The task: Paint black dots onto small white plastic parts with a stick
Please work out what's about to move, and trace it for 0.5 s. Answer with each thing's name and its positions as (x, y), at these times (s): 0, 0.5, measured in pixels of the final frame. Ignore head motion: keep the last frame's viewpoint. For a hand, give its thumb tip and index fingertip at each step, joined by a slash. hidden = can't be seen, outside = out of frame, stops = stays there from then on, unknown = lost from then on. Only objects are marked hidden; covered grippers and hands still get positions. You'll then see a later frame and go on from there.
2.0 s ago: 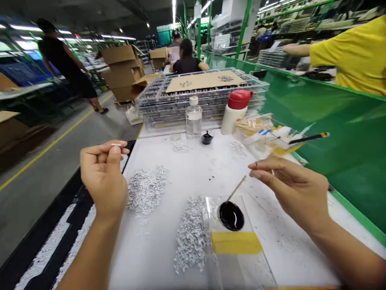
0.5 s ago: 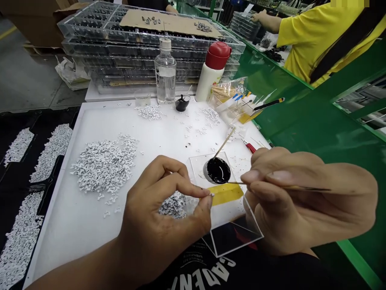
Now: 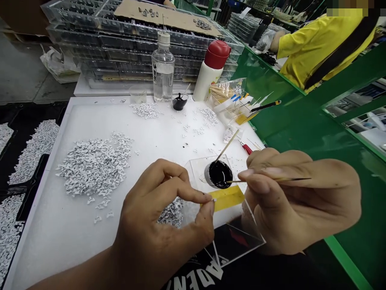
thin wooden painting stick: (269, 180) (256, 177)
right hand: (241, 173)/(269, 171) (234, 169)/(254, 170)

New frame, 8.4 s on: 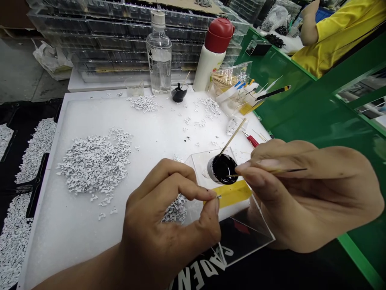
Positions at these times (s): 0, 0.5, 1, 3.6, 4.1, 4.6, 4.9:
thin wooden painting stick: (268, 172) hidden hidden hidden (317, 186) (342, 174) (302, 148)
left hand: (199, 191)/(209, 201) (199, 191)/(209, 202) (203, 194)/(207, 202) (202, 192)/(207, 202) (202, 192)/(206, 202) (203, 194)/(217, 204) (203, 196)/(218, 207)

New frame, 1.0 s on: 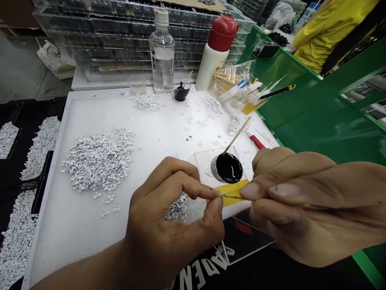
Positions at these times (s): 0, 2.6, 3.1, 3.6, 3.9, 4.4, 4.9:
thin wooden painting stick: hidden hidden (325, 185) (352, 174) (308, 147) (294, 148) (298, 169)
left hand: (206, 192)/(211, 201) (205, 190)/(211, 201) (205, 190)/(210, 201) (207, 193)/(221, 203) (207, 194)/(222, 205) (209, 194)/(221, 207) (210, 193)/(220, 196)

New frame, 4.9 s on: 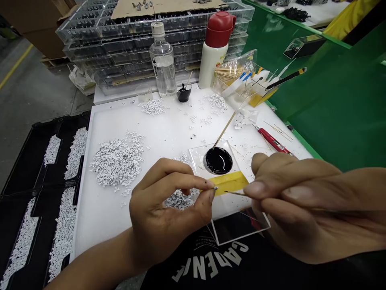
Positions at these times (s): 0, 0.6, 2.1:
thin wooden painting stick: (282, 158) (273, 198) (279, 149)
small white plastic part: (215, 188) (216, 188) (130, 118)
left hand: (203, 184)/(209, 186) (203, 183)/(208, 185) (128, 120)/(129, 122)

